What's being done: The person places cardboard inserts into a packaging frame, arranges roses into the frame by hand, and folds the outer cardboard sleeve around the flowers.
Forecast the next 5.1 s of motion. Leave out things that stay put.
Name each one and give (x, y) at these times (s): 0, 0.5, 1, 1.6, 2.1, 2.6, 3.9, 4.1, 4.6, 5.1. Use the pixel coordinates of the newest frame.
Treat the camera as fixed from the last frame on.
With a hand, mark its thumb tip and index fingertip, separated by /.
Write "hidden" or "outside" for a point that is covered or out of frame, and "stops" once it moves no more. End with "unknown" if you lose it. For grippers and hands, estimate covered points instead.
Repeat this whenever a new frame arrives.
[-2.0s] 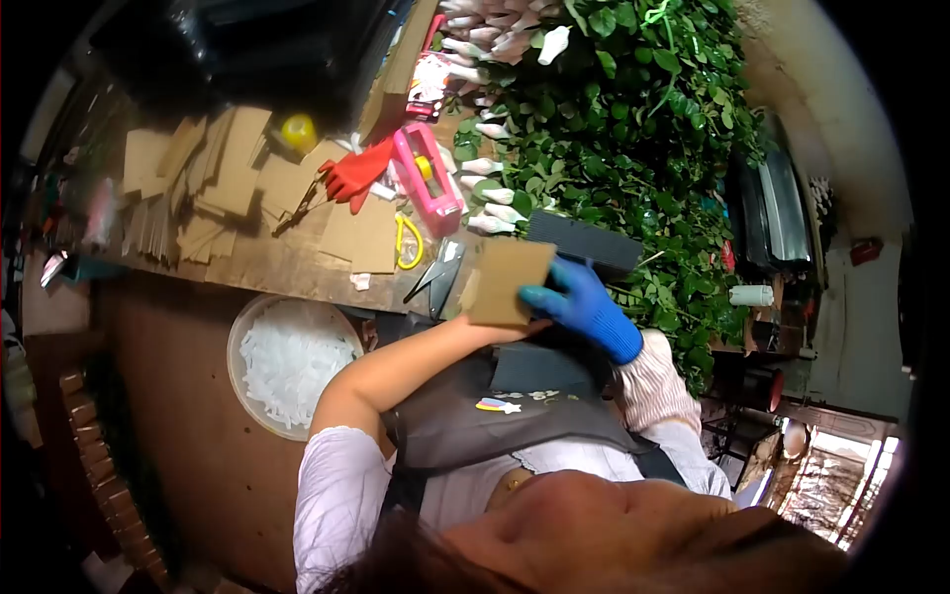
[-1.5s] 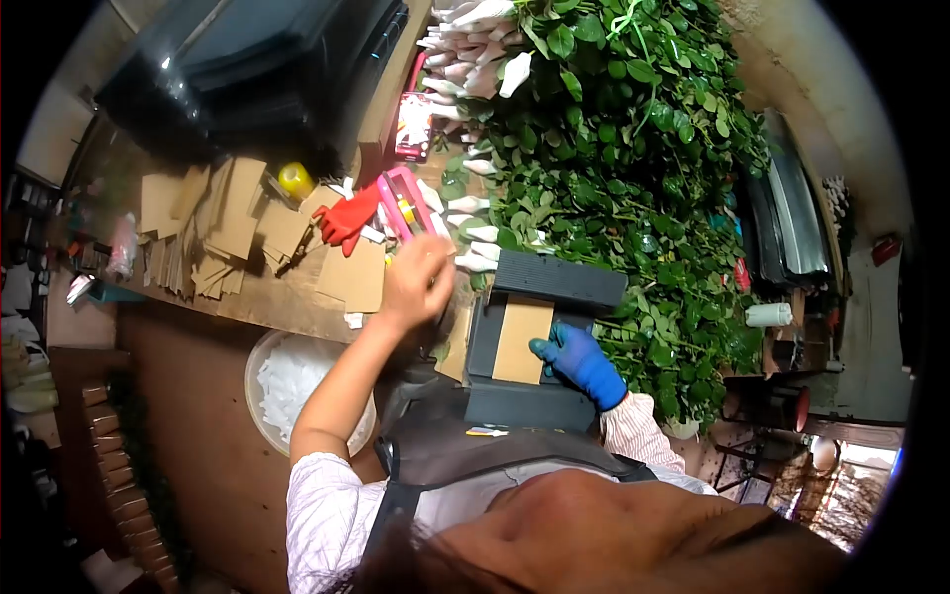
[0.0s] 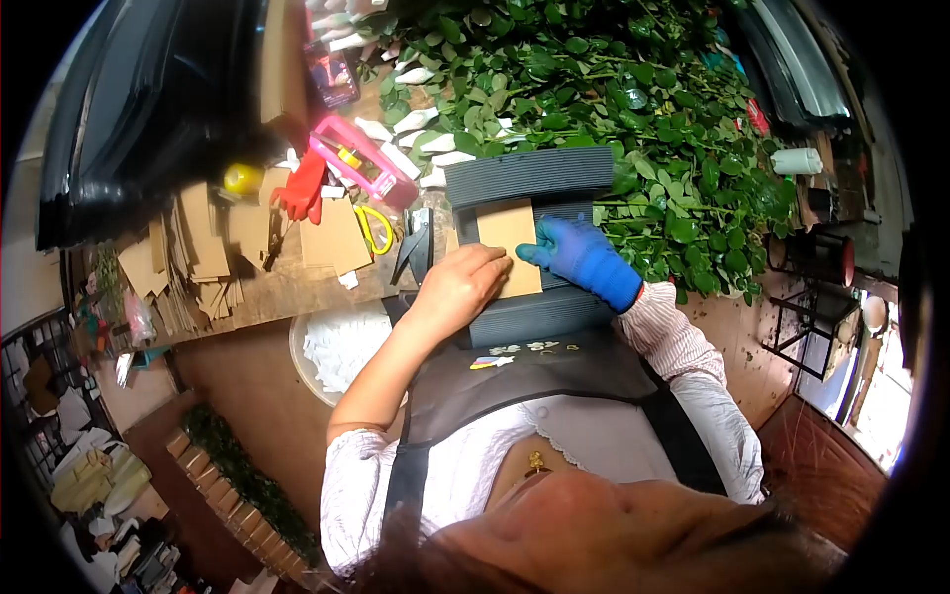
long-stemmed rose: hidden (576, 82) (542, 29) (612, 271) (587, 283) stops
long-stemmed rose: hidden hidden hidden hidden (529, 77) (592, 241) (587, 264) stops
long-stemmed rose: hidden hidden hidden hidden hidden hidden (624, 228) (603, 250) (585, 235) (585, 235)
left hand: (500, 279)/(507, 262) (510, 281)/(512, 260) (508, 286)/(512, 257) (507, 301)/(507, 264) (509, 301)/(503, 283) (509, 302)/(497, 230) (514, 275)/(489, 215) (512, 277)/(517, 243) stops
right hand: (520, 254)/(542, 244) (587, 80)/(582, 71) (592, 35)/(574, 14) (674, 268)/(665, 257) (542, 86)/(529, 67) (678, 212)/(642, 192) (661, 227)/(629, 215) (626, 256)/(616, 242) (589, 97)/(596, 85) outside

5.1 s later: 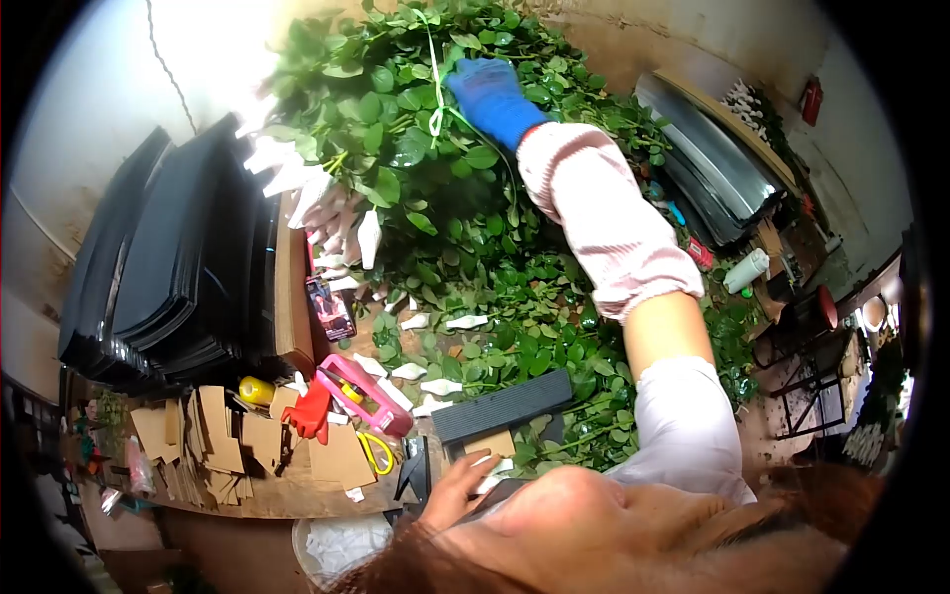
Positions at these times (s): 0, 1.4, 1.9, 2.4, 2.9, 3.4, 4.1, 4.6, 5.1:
long-stemmed rose: (556, 437) (556, 437) (556, 437) (556, 437) (556, 437) (556, 437) (556, 437) (549, 440) (535, 449)
pair of long-stemmed roses: (430, 101) (537, 364) (556, 432) (561, 438) (547, 429) (542, 428) (544, 424) (544, 419) (537, 424)
white foam bud nets: hidden (384, 390) (467, 439) (488, 451) (484, 433) (476, 455) (463, 454) (461, 475) (440, 499)
left hand: (495, 490)/(498, 457) (493, 471)/(484, 453) (493, 474)/(451, 436) (487, 476)/(473, 447) (492, 469)/(471, 451) (458, 466)/(461, 450) (455, 452)/(453, 460) (474, 472)/(468, 476) (454, 494)/(445, 501)
right hand: (459, 92)/(451, 87) (617, 368)/(600, 345) (626, 423)/(602, 406) (647, 422)/(623, 395) (511, 438)/(514, 421) (505, 441)/(509, 426) (506, 444)/(507, 430) (507, 462)/(502, 426) (517, 482)/(498, 427)

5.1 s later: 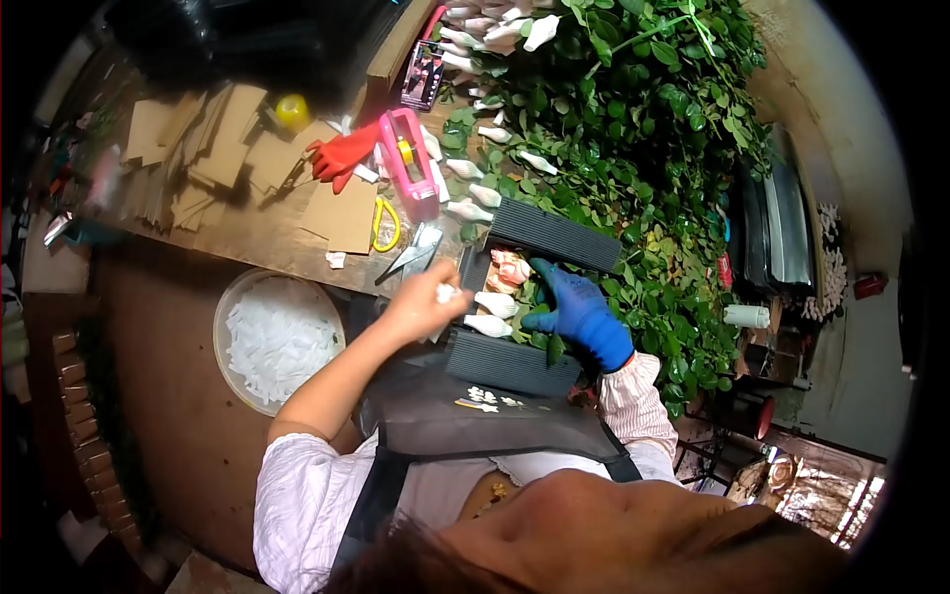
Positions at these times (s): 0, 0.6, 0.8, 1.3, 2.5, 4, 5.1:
white foam bud nets: (447, 294) (453, 278) (413, 317) (442, 342) hidden hidden hidden
left hand: (467, 295)/(449, 300) (449, 276)/(439, 292) (428, 299)/(413, 305) (471, 314)/(464, 322) (502, 315)/(493, 268) (511, 280)/(503, 261) (372, 238)/(331, 208)
right hand: (523, 320)/(535, 258) (523, 315)/(538, 259) (543, 315)/(550, 271) (522, 330)/(523, 321) (526, 306)/(538, 295) (533, 292)/(537, 276) (547, 304)/(550, 275)

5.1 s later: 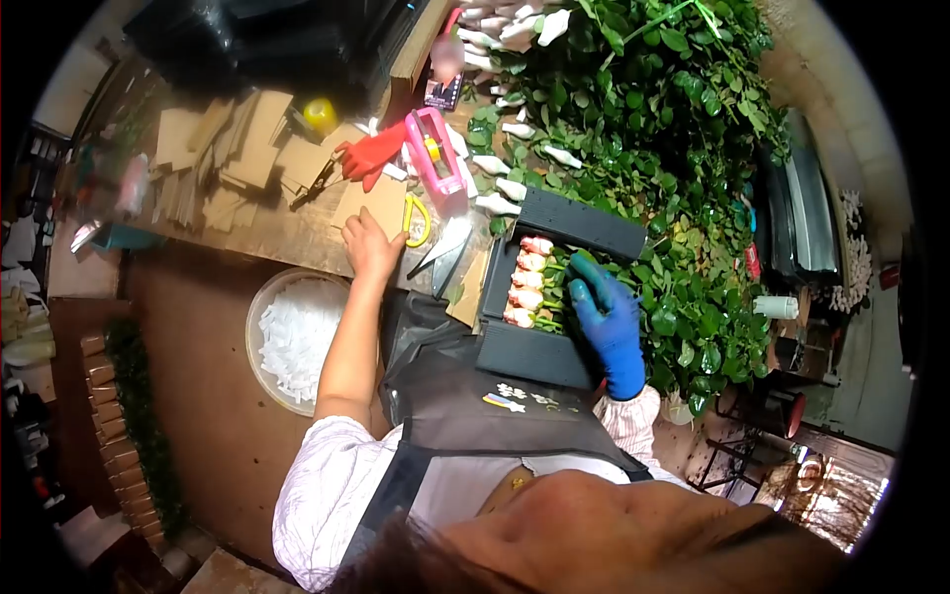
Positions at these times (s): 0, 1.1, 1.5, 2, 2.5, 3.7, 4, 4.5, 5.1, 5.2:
brown cardboard insert: (371, 205) (545, 285) (549, 291) (557, 267) (549, 254) hidden hidden hidden hidden hidden
black corrugated cardboard sleeve: (560, 287) (560, 287) (556, 289) (569, 285) (562, 279) (545, 280) (548, 283) (544, 284) (531, 281) (534, 279)
black stapler: (448, 255) (448, 255) (448, 255) (448, 255) (448, 255) (461, 250) (481, 287) (451, 292) (452, 313) (447, 309)
left hand: (403, 234)/(362, 205) (540, 318)/(562, 253) (537, 321)/(553, 254) (553, 262)/(553, 247) (527, 316)/(552, 299) (464, 292)/(462, 270) (462, 313)/(466, 283) (419, 307)/(427, 280) (439, 297)/(440, 291) (440, 284)/(441, 279)
right hand: (576, 288)/(577, 259) (558, 287)/(566, 302) (568, 383)/(569, 367) (568, 294)/(579, 271) (580, 249)/(585, 236) (575, 312)/(555, 280) stops

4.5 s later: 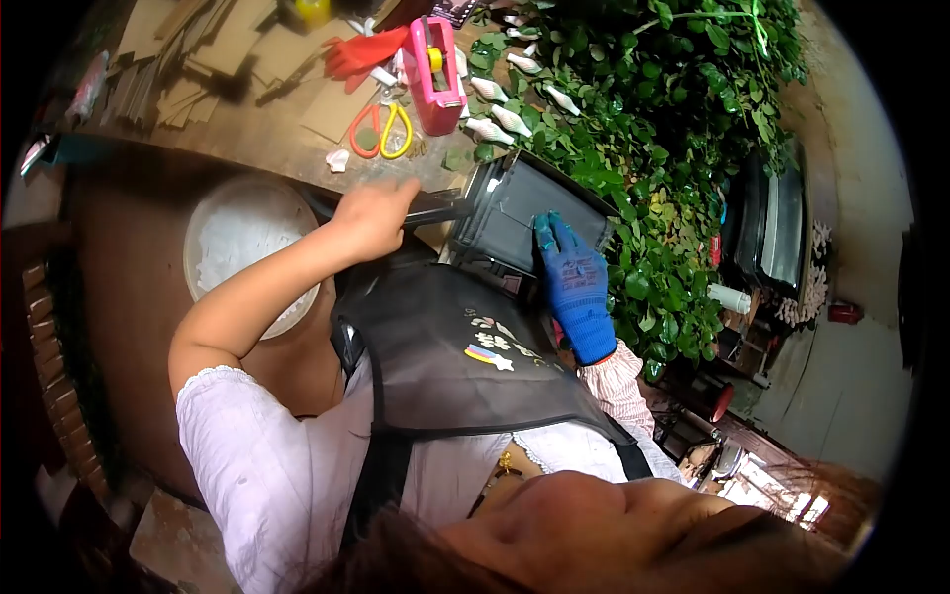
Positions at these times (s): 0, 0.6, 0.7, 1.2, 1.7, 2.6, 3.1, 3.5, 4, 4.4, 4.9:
black corrugated cardboard sleeve: (534, 221) (521, 215) (525, 214) (535, 216) (538, 219) (544, 220) (596, 241) (574, 238) (556, 236) (547, 231) (541, 227)
black stapler: (433, 212) (427, 236) (424, 230) (435, 209) (459, 164) (464, 157) (563, 278) (642, 285) (652, 295) (599, 299) (633, 281)
left hand: (393, 225)/(407, 196) (416, 216)/(418, 210) (421, 202)/(424, 197) (412, 196)/(428, 182) (450, 138)/(463, 123) (454, 134)/(463, 129) (542, 329)/(542, 252) (557, 276)/(616, 222) (557, 268)/(590, 243) (556, 267)/(588, 244) (566, 303)/(567, 211)
right hand: (561, 257)/(543, 218) (561, 253)/(543, 215) (559, 253)/(545, 217) (558, 254)/(545, 217) (536, 271)/(545, 217) (542, 263)/(549, 220) (492, 309)/(536, 220) (595, 295)/(616, 270) (614, 312)/(624, 288) (570, 320)/(590, 299) (589, 323)/(604, 272)

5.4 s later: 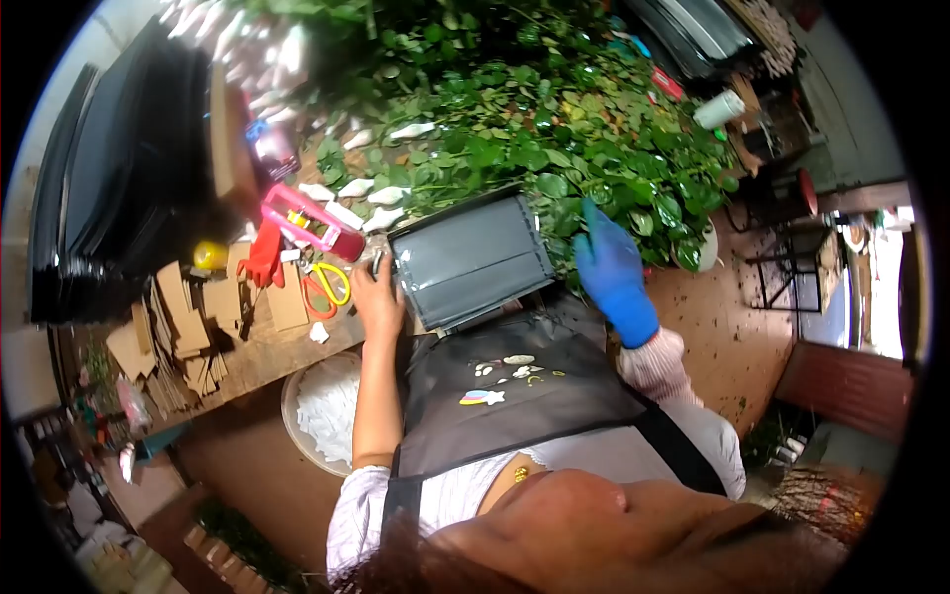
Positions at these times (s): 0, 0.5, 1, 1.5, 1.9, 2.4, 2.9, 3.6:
black stapler: (380, 270) (375, 290) (375, 290) (375, 290) (375, 290) (375, 290) (375, 290) hidden
strip of clear tape: hidden hidden hidden hidden (316, 241) (400, 283) (388, 271) (557, 230)
left hand: (395, 282)/(385, 254) (309, 225)/(322, 235) (373, 251)/(377, 271) (412, 300)/(393, 300) (317, 235)/(327, 247) (408, 292)/(412, 291) (344, 242)/(354, 249) (520, 158)/(513, 155)
right hand: (582, 240)/(589, 201) (491, 316)/(469, 285) (530, 289)/(514, 263) (529, 285)/(513, 258) (423, 291)/(404, 273) (403, 270)/(400, 276) (438, 301)/(446, 299) (603, 299)/(583, 300)

